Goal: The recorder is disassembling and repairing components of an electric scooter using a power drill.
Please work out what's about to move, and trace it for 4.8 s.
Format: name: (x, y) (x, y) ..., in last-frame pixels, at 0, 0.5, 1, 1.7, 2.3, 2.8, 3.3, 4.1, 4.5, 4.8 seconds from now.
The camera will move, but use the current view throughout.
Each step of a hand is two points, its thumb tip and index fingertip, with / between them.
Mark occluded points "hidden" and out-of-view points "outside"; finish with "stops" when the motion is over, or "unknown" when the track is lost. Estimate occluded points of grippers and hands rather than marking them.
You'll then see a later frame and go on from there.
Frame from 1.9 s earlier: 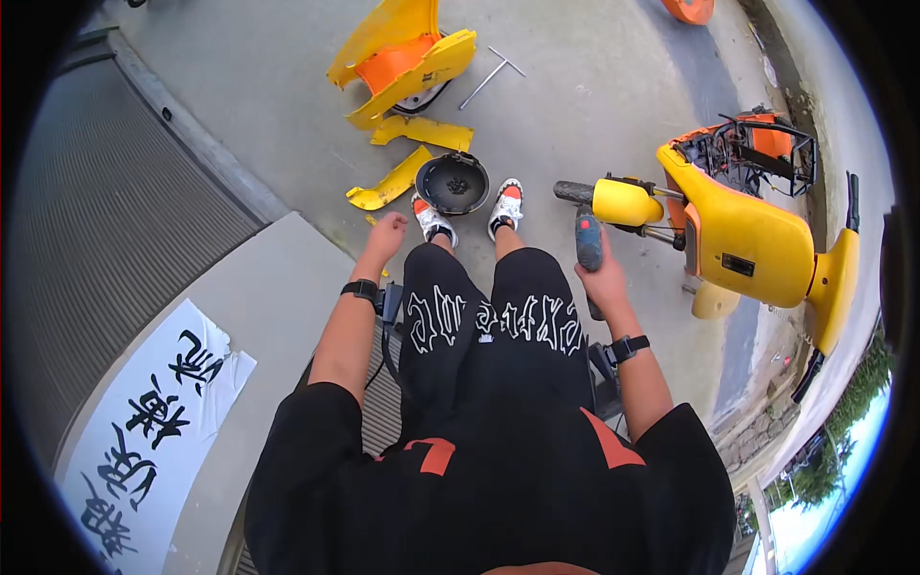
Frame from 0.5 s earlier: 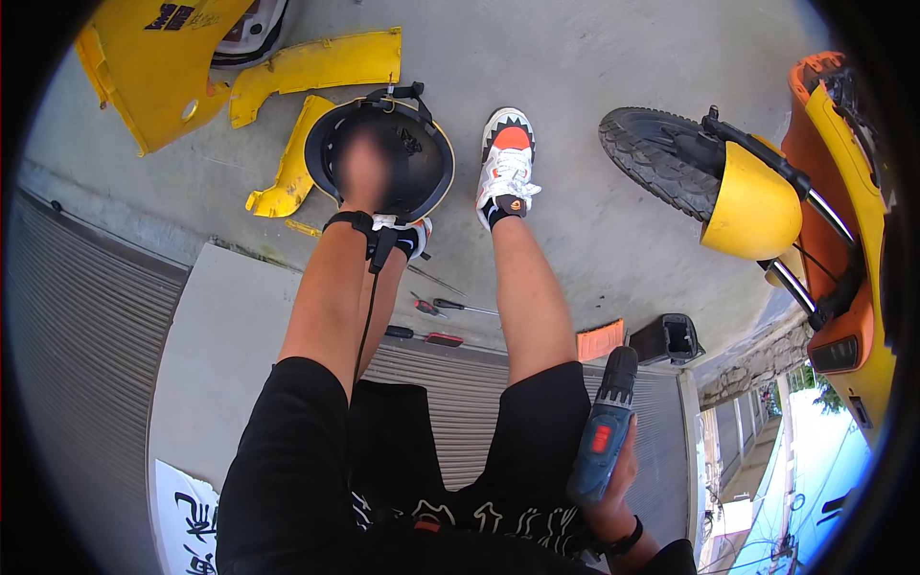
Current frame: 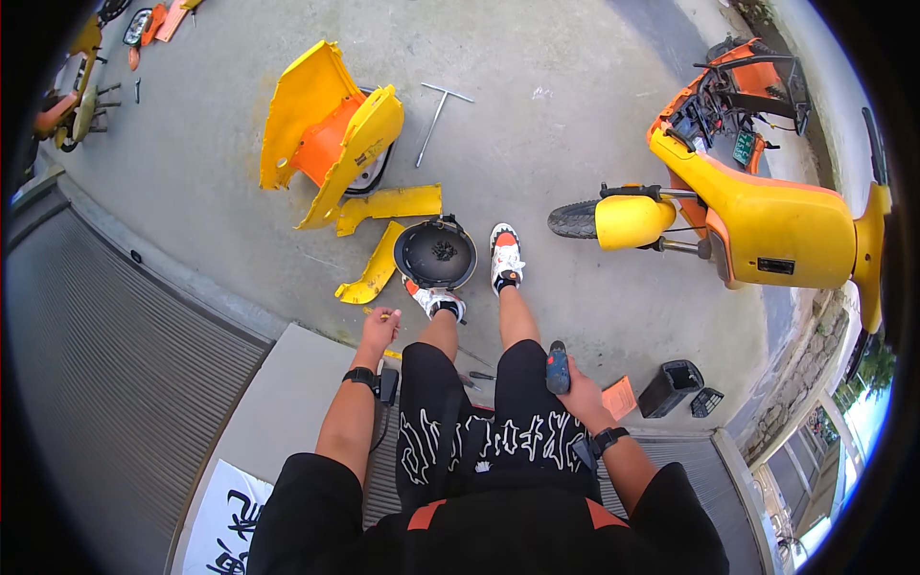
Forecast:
blue cordless power drill: (558, 369) (623, 399) (626, 310) (635, 285) (567, 66) (668, 37) (684, 25) (609, 77) (616, 86) (614, 91)
left hand: (397, 312)/(395, 316) (305, 366)/(308, 359) (314, 338)/(317, 336) (302, 13)/(306, 24) unknown
right hand: (560, 389)/(576, 352) (608, 415)/(613, 401) (625, 337)/(627, 321) (625, 295)/(623, 298) (551, 57)/(532, 71) (663, 6)/(646, 9) (690, 9)/(677, 12) (612, 64)/(608, 83) (617, 72)/(617, 87) (614, 78)/(615, 83)

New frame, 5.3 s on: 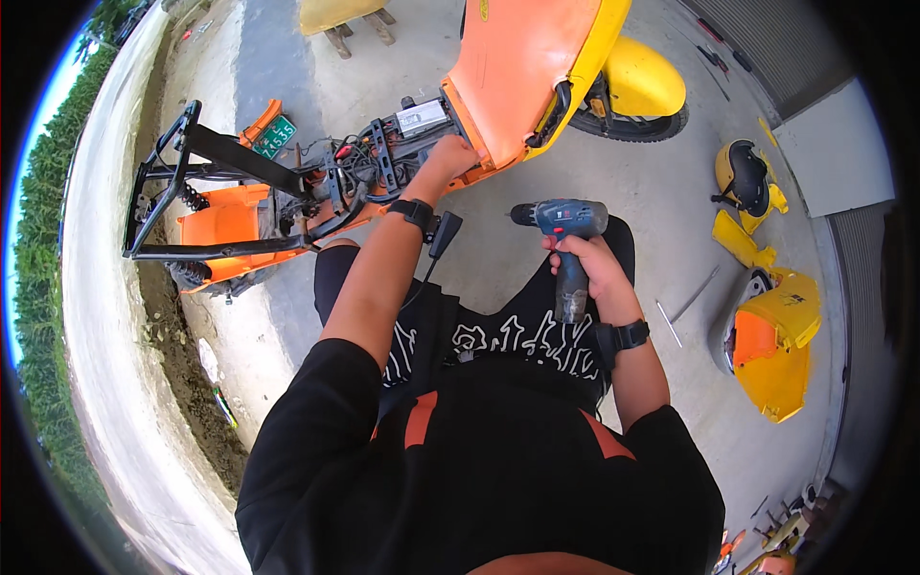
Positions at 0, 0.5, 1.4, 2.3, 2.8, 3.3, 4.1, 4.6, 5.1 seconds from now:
blue cordless power drill: (569, 221) (535, 148) (513, 127) (495, 112) (482, 115) (495, 112) (475, 116) stops
left hand: (485, 155)/(466, 156) (492, 157)/(487, 148) (496, 155)/(494, 151) (481, 158)/(490, 147) (480, 162)/(483, 157) stops
right hand: (561, 245)/(550, 229) (530, 178)/(524, 162) (512, 153)/(515, 150) (502, 137)/(507, 140) (498, 146)/(507, 146) (504, 136)/(513, 139) (494, 142)/(503, 141) (500, 135)/(507, 134) (508, 136)/(510, 131)

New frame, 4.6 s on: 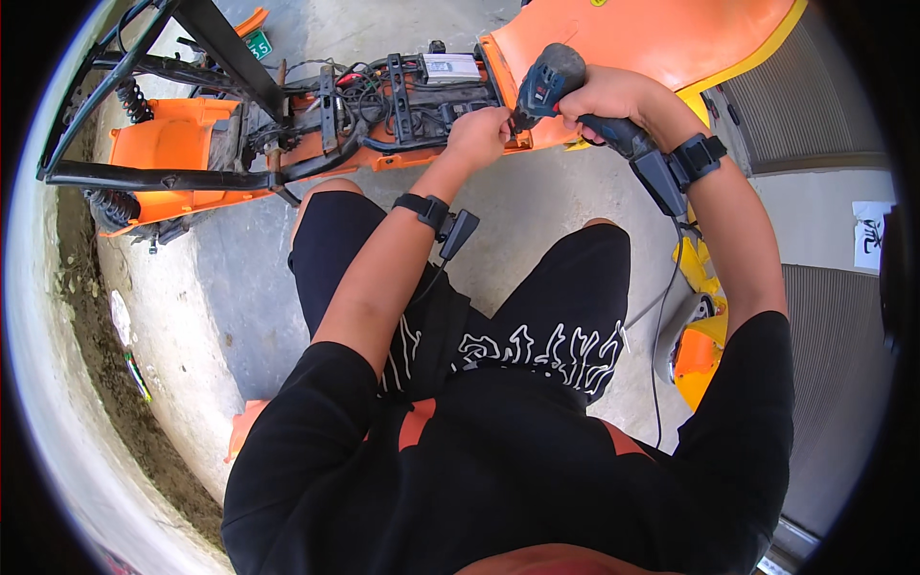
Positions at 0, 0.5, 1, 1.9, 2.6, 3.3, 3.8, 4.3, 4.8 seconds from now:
blue cordless power drill: (551, 86) (545, 90) (551, 101) (621, 241) (607, 213) (610, 218) (619, 231) (625, 227) (649, 218)
left hand: (502, 133)/(502, 128) (502, 134)/(501, 128) (491, 138)/(504, 120) (453, 107)/(470, 96) (93, 60)/(109, 80) (100, 52)/(115, 70) (91, 64)/(106, 82) (87, 82)/(104, 100) (93, 65)/(104, 82)
right hand: (570, 118)/(572, 119) (578, 123)/(575, 117) (562, 140)/(560, 139) (627, 257)/(604, 240) (629, 233)/(595, 214) (630, 239)/(597, 220) (635, 248)/(603, 225) (631, 237)/(615, 222) (653, 225)/(638, 211)

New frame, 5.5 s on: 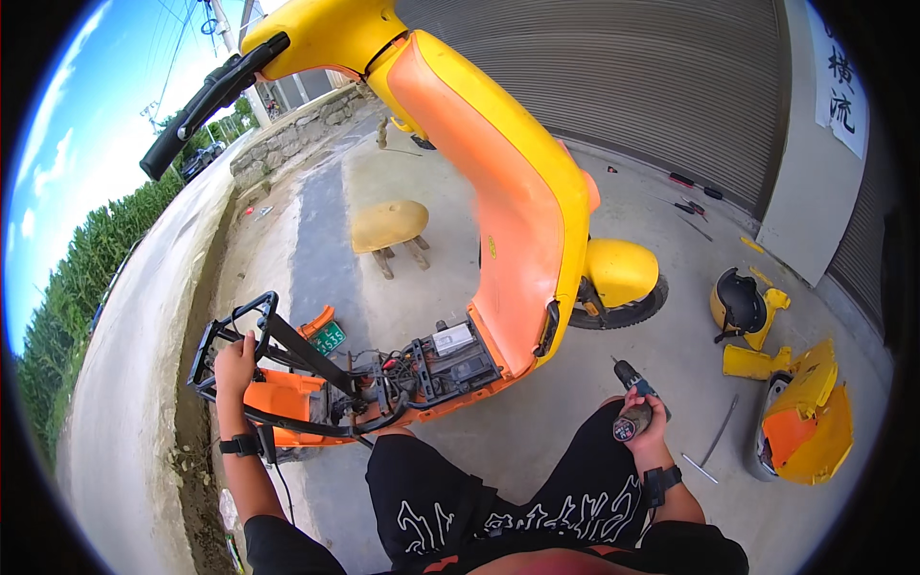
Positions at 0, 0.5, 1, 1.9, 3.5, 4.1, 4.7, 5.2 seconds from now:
blue cordless power drill: (640, 394) (643, 398) (675, 448) (656, 554) (744, 507) outside hidden outside
yellow and orange electric scooter: (510, 299) (510, 299) (510, 299) (510, 299) (481, 282) (490, 312) (482, 311) (441, 302)
left hand: (249, 333)/(251, 354) (253, 334)/(256, 353) (234, 342)/(236, 359) (255, 352)/(250, 372) (260, 132)/(258, 166) (398, 264)/(409, 334) outside (337, 19)/(344, 37)
right hand: (651, 394)/(640, 386) (645, 398)/(632, 395) (682, 459)/(662, 450) (652, 563)/(628, 562) (723, 515)/(707, 520) unknown

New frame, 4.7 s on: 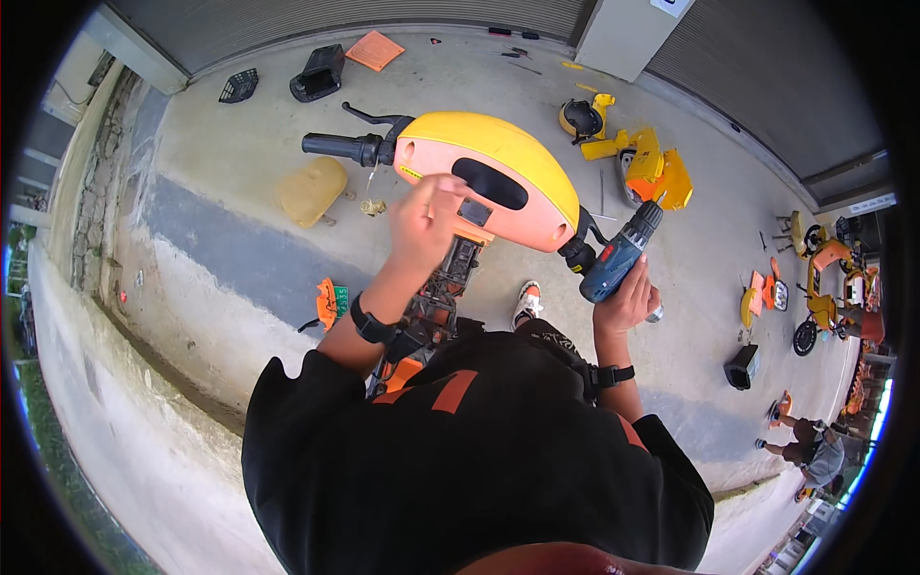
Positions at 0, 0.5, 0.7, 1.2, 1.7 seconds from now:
blue cordless power drill: (620, 256) (611, 252) (625, 251) (617, 135) (605, 39)
yellow and orange electric scooter: (467, 223) (453, 236) (457, 244) (466, 189) (478, 121)
left hand: (469, 193)/(470, 196) (327, 126)/(338, 138) (334, 126)/(339, 145) (333, 89)/(343, 111) (362, 25)/(363, 42)
right hand: (616, 267)/(645, 252) (612, 262)/(639, 246) (620, 259)/(646, 244) (630, 151)/(643, 124) (611, 51)/(617, 25)

